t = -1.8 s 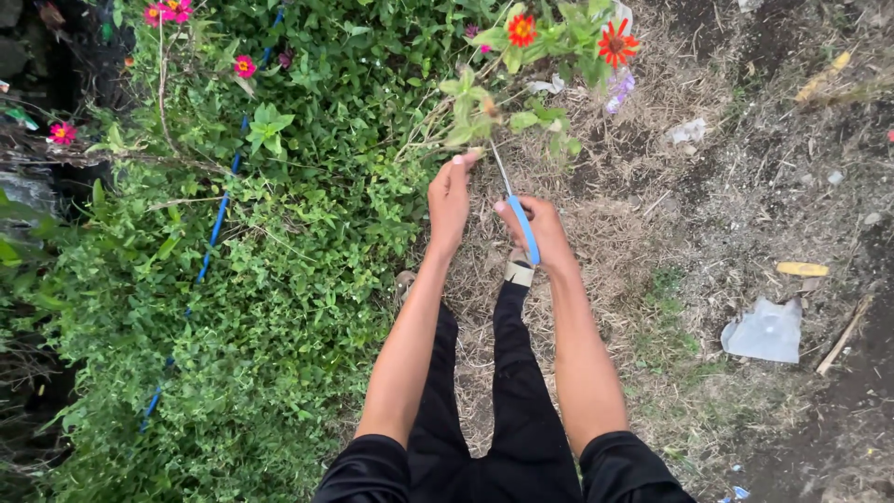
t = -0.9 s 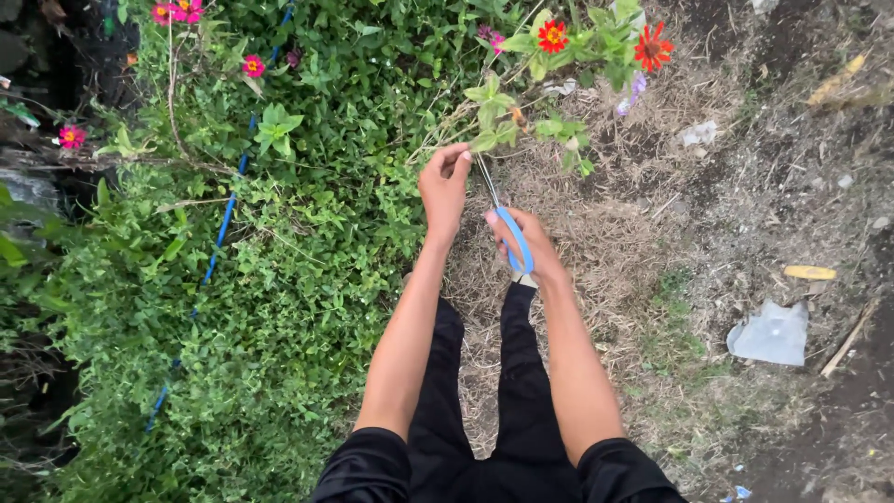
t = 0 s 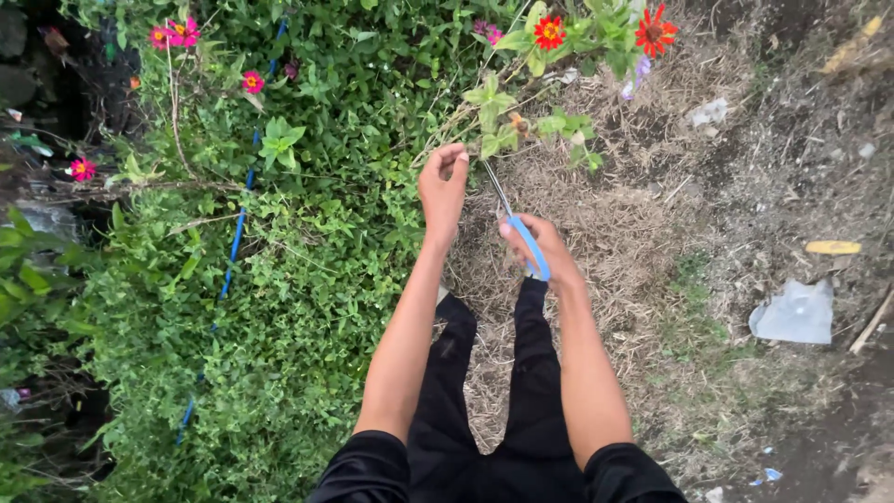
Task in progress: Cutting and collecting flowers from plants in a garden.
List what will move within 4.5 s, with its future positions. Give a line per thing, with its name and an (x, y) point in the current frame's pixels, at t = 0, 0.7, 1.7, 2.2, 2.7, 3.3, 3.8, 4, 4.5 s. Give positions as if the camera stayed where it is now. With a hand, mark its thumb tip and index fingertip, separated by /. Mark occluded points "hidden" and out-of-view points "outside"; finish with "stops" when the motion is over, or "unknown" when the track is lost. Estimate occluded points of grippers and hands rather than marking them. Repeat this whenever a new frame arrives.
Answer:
blue-handled scissors: (514, 221) (533, 205) (616, 206) (624, 217) (602, 236) (552, 213) (543, 204) (541, 208) (533, 201)
left hand: (463, 156)/(462, 146) (450, 174)/(453, 165) (514, 155)/(522, 151) (561, 156)/(553, 146) (557, 164)/(554, 155) (499, 145)/(482, 123) (500, 151)/(496, 142) (496, 158)/(494, 143) (491, 171)/(497, 150)
right hand: (501, 228)/(499, 228) (518, 217)/(524, 221) (602, 211)/(596, 205) (611, 221)/(605, 219) (589, 241)/(585, 238) (538, 215)/(531, 220) (527, 207)/(534, 210) (525, 216)/(540, 212) (518, 211)/(534, 202)

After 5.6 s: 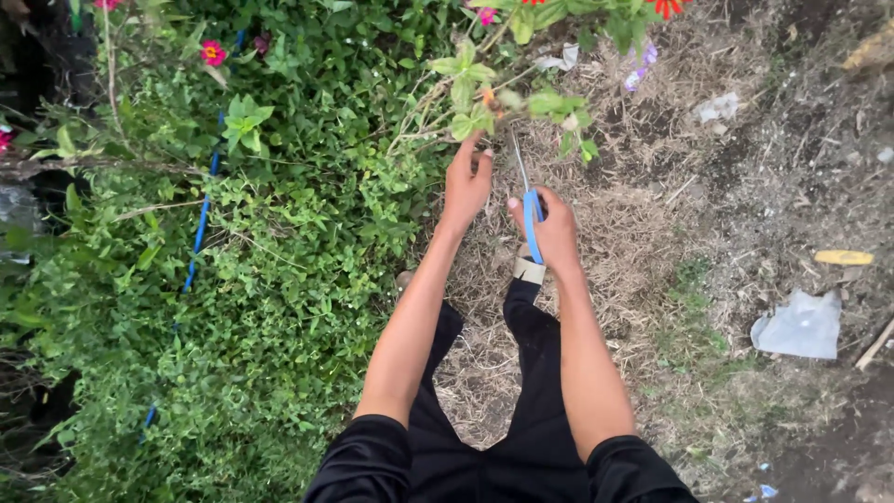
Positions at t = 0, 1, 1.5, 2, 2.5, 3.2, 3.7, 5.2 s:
blue-handled scissors: (529, 201) (529, 214) (491, 195) (495, 214) (541, 297) (620, 329) (290, 334) outside
left hand: (487, 154)/(482, 130) (485, 160)/(486, 136) (436, 164)/(438, 146) (411, 196)/(414, 177) (379, 264)/(392, 240) (282, 373)/(286, 321) outside outside
right hand: (510, 203)/(528, 201) (513, 223)/(519, 218) (472, 194)/(483, 199) (474, 216)/(486, 231) (517, 307)/(528, 303) (571, 361)/(585, 299) (271, 384)/(261, 305) outside

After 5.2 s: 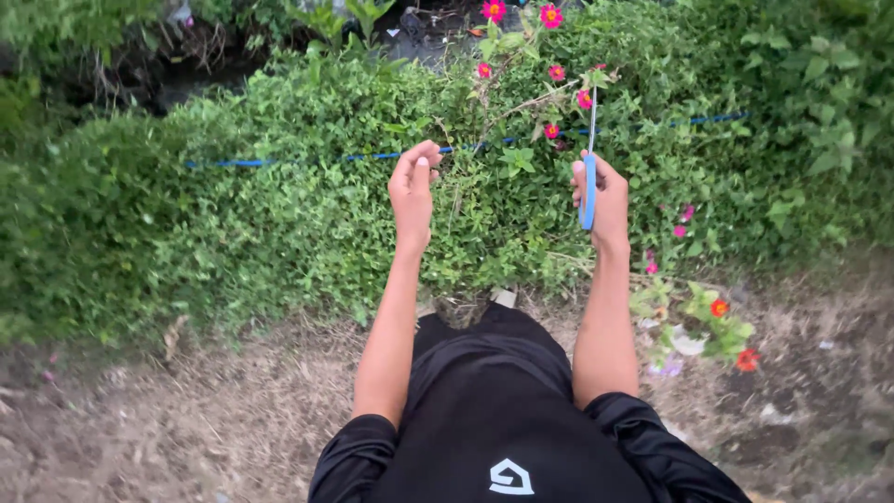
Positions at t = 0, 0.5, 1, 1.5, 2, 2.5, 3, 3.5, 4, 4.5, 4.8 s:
blue-handled scissors: (590, 162) (595, 156) (587, 80) (572, 52) (559, 68) (562, 73) (559, 80) (542, 70) (560, 125) (550, 216) (564, 250)
left hand: (422, 158)/(431, 144) (470, 92)/(481, 81) (514, 23)/(521, 13) (512, 13)/(523, 12) (506, 12)/(519, 10) (489, 24)/(503, 24) (490, 35)/(503, 35) (487, 41)/(500, 42) (472, 85)/(486, 83) (434, 143)/(453, 139) (452, 174)/(473, 171)
right hand: (576, 165)/(579, 152) (579, 159)/(583, 146) (576, 85)/(579, 80) (562, 57)/(562, 62) (544, 73)/(556, 71) (548, 74)/(553, 78) (543, 82)/(558, 82) (530, 72)/(541, 80) (547, 121)/(547, 133) (535, 210)/(534, 219) (547, 246)/(552, 249)

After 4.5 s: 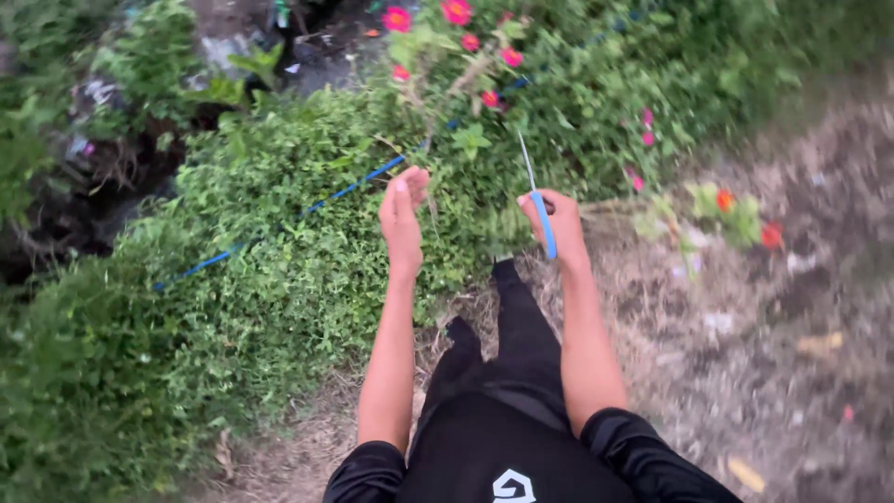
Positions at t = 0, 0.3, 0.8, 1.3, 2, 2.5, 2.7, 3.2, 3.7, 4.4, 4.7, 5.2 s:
blue-handled scissors: (538, 198) (567, 227) (652, 256) (608, 309) outside outside outside (660, 447) (595, 457) (433, 423) (361, 360) (335, 319)
left hand: (399, 183)/(415, 169) (432, 206)/(449, 192) (532, 262)/(543, 241) (502, 382)/(503, 353) outside outside outside outside outside outside (245, 490)/(257, 458) (195, 406)/(212, 380)
right hand: (521, 199)/(524, 208) (551, 231)/(556, 230) (636, 265)/(635, 262) (596, 324)/(596, 318) outside outside outside (651, 466)/(645, 445) (592, 478)/(582, 452) (429, 444)/(418, 414) (356, 377)/(354, 347) (329, 343)/(331, 309)

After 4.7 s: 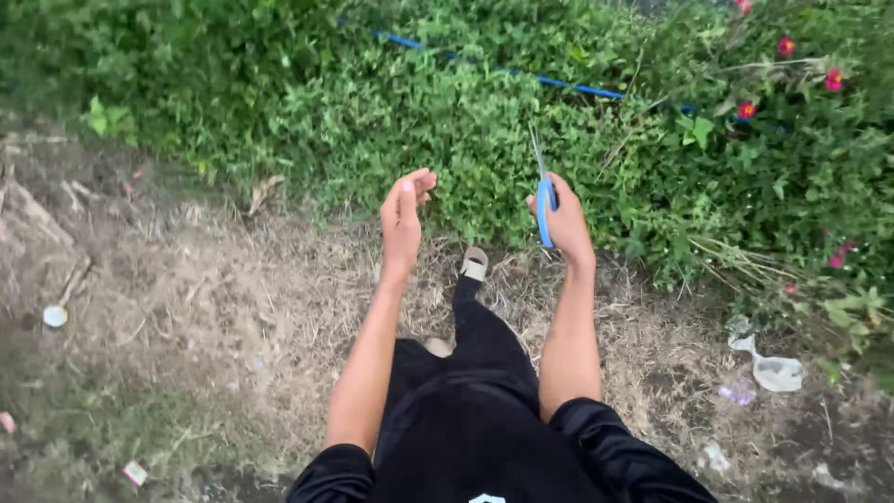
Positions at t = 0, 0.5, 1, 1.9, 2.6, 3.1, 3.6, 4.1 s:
blue-handled scissors: (545, 187) (558, 135) (493, 105) (465, 111) (470, 111) (468, 108) (472, 113) (479, 107)
left hand: (406, 182)/(425, 172) (416, 85)/(437, 83) (383, 27)/(403, 33) (418, 80)/(431, 83) (427, 81)/(439, 84) (425, 79)/(437, 82) (428, 81)/(440, 84) (435, 83)/(448, 85)
right hand: (528, 197)/(548, 173) (538, 148)/(556, 128) (481, 111)/(490, 101) (459, 111)/(465, 115) (455, 113)/(477, 114) (454, 113)/(477, 109) (464, 113)/(473, 117) (469, 107)/(483, 111)

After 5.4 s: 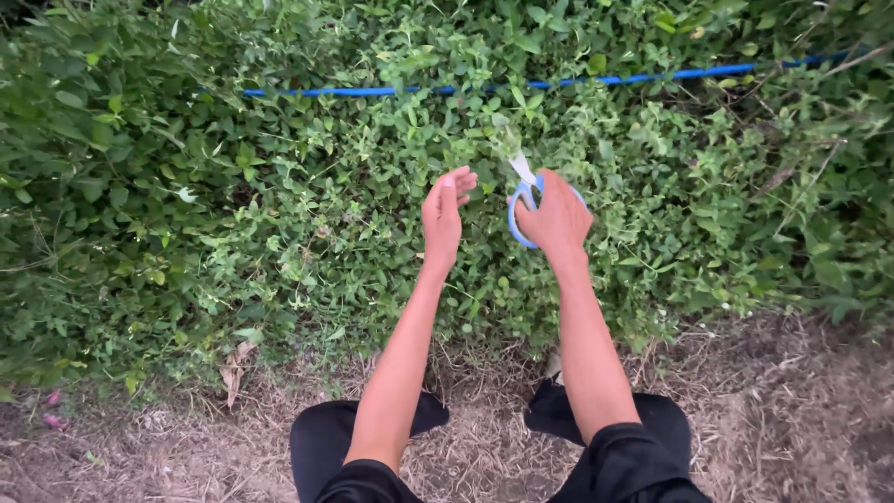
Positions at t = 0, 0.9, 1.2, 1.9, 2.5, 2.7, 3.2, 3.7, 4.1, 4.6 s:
blue-handled scissors: (528, 183) (529, 190) (578, 277) (738, 344) (600, 257) (611, 279) (569, 272) (563, 243) (639, 333) outside
left hand: (447, 180)/(466, 170) (436, 187)/(456, 176) (446, 223)/(476, 209) (543, 241)/(570, 225) (535, 228)/(554, 221) (534, 233)/(550, 227) (526, 223)/(543, 218) (510, 218)/(528, 213) (490, 264)/(518, 249) outside
right hand: (513, 198)/(542, 177) (512, 194)/(531, 200) (559, 282)/(565, 283) (718, 351)/(716, 334) (588, 257)/(585, 266) (598, 279)/(595, 279) (551, 273)/(571, 271) (547, 241)/(563, 245) (620, 337)/(627, 327) outside

